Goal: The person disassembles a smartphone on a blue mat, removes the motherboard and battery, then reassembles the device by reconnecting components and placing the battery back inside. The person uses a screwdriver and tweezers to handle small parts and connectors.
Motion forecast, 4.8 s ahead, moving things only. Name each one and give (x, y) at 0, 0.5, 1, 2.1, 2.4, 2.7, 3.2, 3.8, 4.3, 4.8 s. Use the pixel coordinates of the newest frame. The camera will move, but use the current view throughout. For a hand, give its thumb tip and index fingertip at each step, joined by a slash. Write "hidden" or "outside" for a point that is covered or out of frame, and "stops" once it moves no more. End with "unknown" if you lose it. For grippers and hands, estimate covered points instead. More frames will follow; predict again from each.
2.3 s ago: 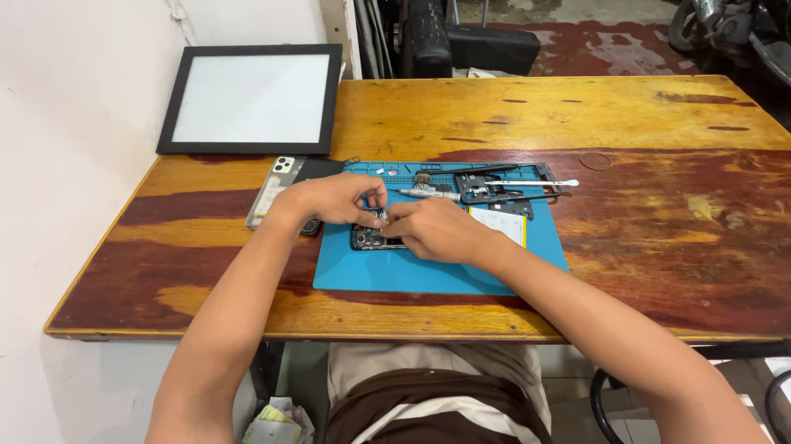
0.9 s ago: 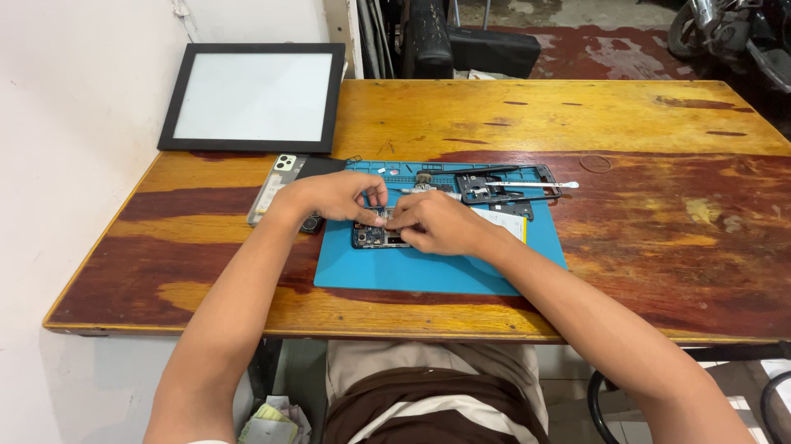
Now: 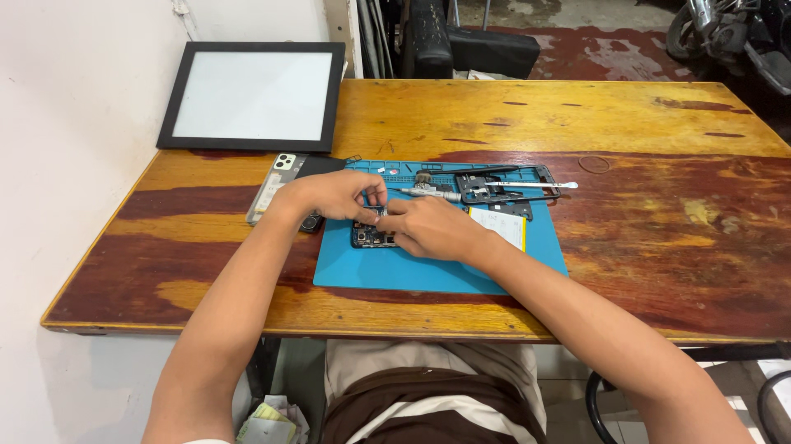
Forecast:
opened smartphone chassis: (391, 233) (390, 234) (392, 234) (407, 229) (408, 231) (412, 237) stops
white battery with yellow edges: (498, 228) (498, 228) (498, 228) (499, 230) (487, 199) (435, 195) (430, 225) (418, 225) (418, 237) (418, 237)
left hand: (377, 225)/(379, 207) (380, 228)/(380, 208) (379, 228)/(378, 208) (402, 254)/(407, 247) (404, 250)/(417, 237) (402, 253)/(406, 240) (399, 253)/(405, 241) (366, 262)/(382, 207) (369, 262)/(382, 213) (368, 264)/(383, 214)
right hand: (397, 239)/(381, 228) (400, 242)/(387, 235) (402, 235)/(399, 236) (489, 253)/(495, 214) (472, 199)/(477, 178) (424, 183)/(412, 163) (417, 208)/(400, 190) (415, 239)/(403, 195) (424, 252)/(401, 215) (417, 250)/(410, 219)

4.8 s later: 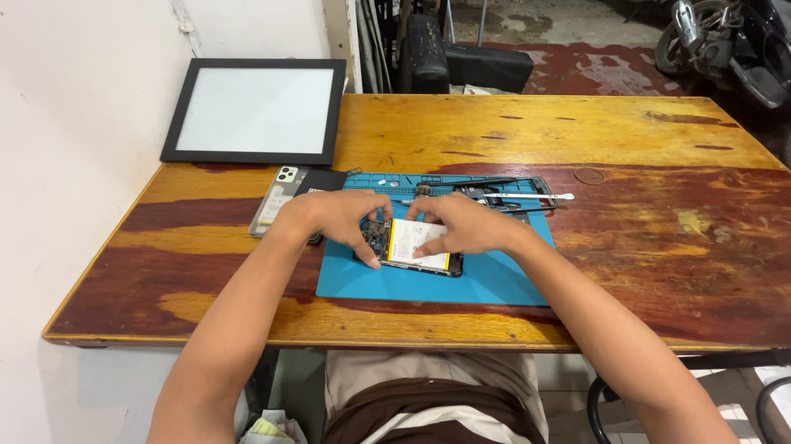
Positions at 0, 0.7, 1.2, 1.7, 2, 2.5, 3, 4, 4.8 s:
left hand: (369, 271)/(383, 222) (369, 271)/(383, 223) (381, 272)/(399, 227) (382, 267)/(394, 226) (378, 272)/(388, 228) (375, 266)/(374, 229) stops
right hand: (418, 257)/(410, 227) (416, 265)/(406, 229) (418, 271)/(415, 238) (422, 281)/(408, 227) (430, 279)/(405, 231) (409, 288)/(392, 241) (402, 296)/(393, 242) (394, 299)/(403, 251) (392, 289)/(391, 245)

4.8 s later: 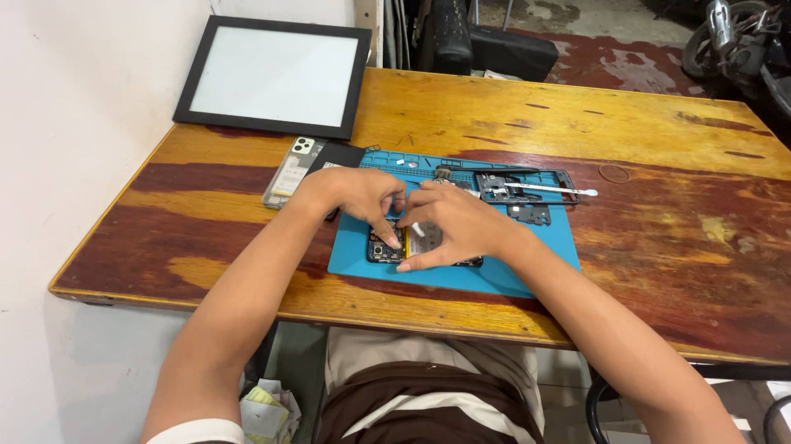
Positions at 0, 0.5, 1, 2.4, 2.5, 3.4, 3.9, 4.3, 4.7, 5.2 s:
left hand: (390, 251)/(392, 210) (389, 251)/(392, 209) (388, 251)/(393, 209) (388, 252)/(392, 208) (388, 251)/(392, 208) (388, 253)/(391, 212) (388, 251)/(389, 213) (389, 236)/(392, 213) (393, 215)/(390, 210) (428, 253)/(448, 219)
right hand: (406, 274)/(407, 230) (409, 271)/(406, 229) (408, 270)/(404, 231) (408, 279)/(404, 234) (406, 280)/(404, 231) (407, 279)/(404, 236) (411, 283)/(407, 235) (416, 287)/(407, 239) (416, 297)/(406, 247) (460, 204)/(475, 209)

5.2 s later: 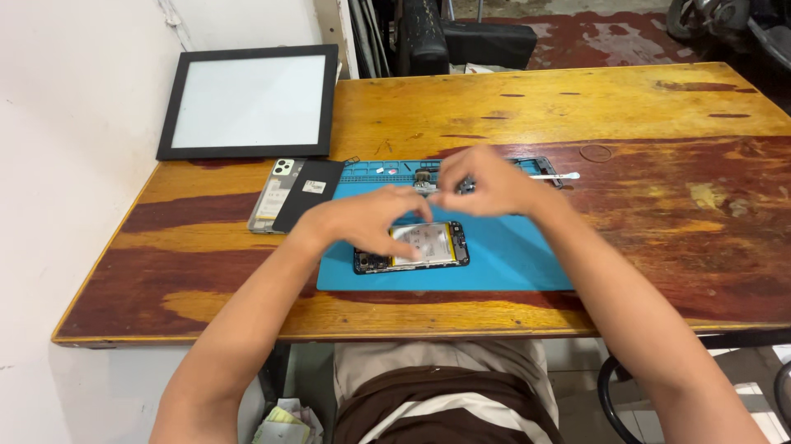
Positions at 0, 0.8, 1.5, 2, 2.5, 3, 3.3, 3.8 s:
opened smartphone chassis: (412, 248) (377, 243) (377, 244) (375, 247) (369, 248) stops
white battery with yellow edges: (421, 244) (387, 240) (387, 241) (388, 242) (379, 242) (379, 242) (382, 241) (378, 247)
silver metal pry tool: (539, 176) (525, 178) (428, 156) (441, 180) (441, 189) (436, 188) (447, 182) (459, 177)
left hand: (412, 258)/(427, 221) (402, 253)/(413, 228) (404, 254)/(413, 225) (404, 270)/(409, 227) (399, 262)/(393, 220) (400, 263)/(396, 220) (401, 263)/(396, 221) (419, 256)/(416, 234)
right hand: (433, 205)/(450, 208) (511, 183)/(504, 176) (448, 151)/(434, 133) (428, 214)/(430, 216) (421, 217)/(435, 222) (419, 215)/(427, 219) (427, 203)/(431, 209) (442, 195)/(463, 207)

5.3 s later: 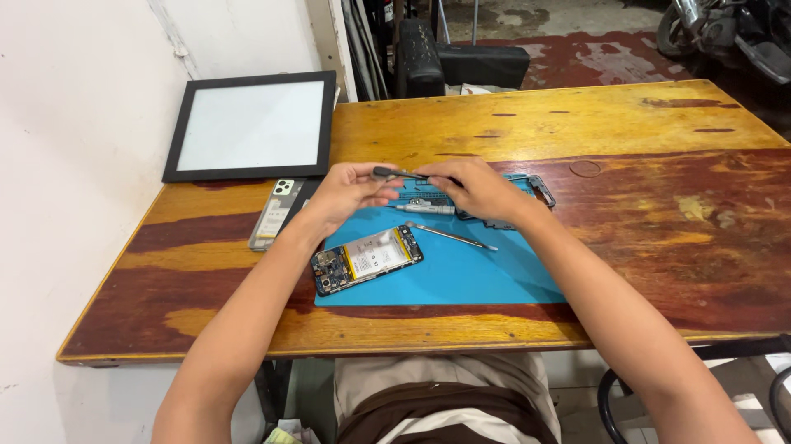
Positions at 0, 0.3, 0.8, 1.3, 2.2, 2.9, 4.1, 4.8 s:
black cleaning brush: (423, 176) (426, 172) (427, 164) (429, 161) (439, 138) (419, 159) stops
small phone circuit board: (391, 175) (393, 164) (390, 162) (388, 161) (378, 154) (373, 148) (368, 140) (377, 156)
left hand: (386, 180)/(397, 168) (379, 166)/(393, 164) (383, 156)/(392, 163) (382, 153)/(388, 160) (370, 149)/(381, 158) (364, 145)/(376, 152) (355, 136)/(371, 139) (363, 141)/(381, 149)
right hand: (430, 181)/(417, 170) (437, 178)/(420, 162) (450, 172)/(427, 157) (448, 166)/(430, 155) (453, 148)/(446, 137) (432, 165)/(422, 150) (426, 170)/(420, 155) (429, 172)/(423, 158)

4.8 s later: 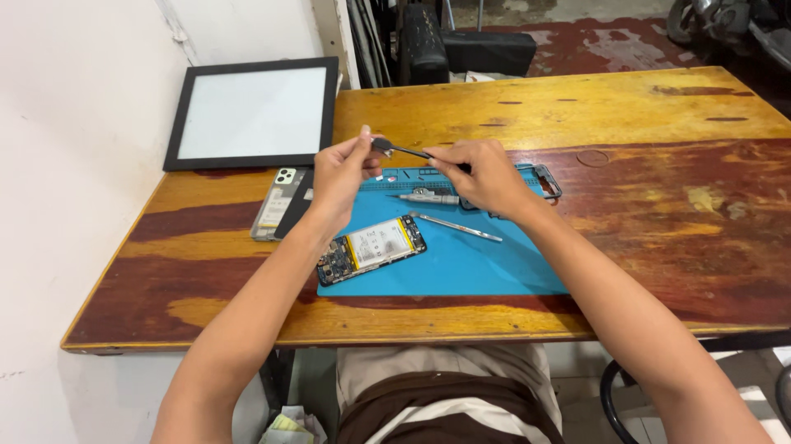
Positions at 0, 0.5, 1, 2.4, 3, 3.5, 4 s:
black cleaning brush: (423, 154) (419, 164) (423, 153) (419, 146) (412, 150) (437, 142) (427, 150)
small phone circuit board: (381, 148) (368, 150) (385, 144) (376, 130) (370, 128) (374, 134) (381, 151)
left hand: (367, 133)/(386, 141) (360, 138)/(373, 133) (370, 137)/(389, 137) (363, 131)/(383, 123) (354, 127)/(373, 119) (362, 132)/(379, 128) (369, 142)/(389, 142)
right hand: (434, 164)/(428, 150) (425, 170)/(418, 156) (433, 163)/(426, 147) (430, 160)/(422, 142) (425, 164)/(418, 144) (447, 153)/(434, 139) (443, 163)/(429, 144)

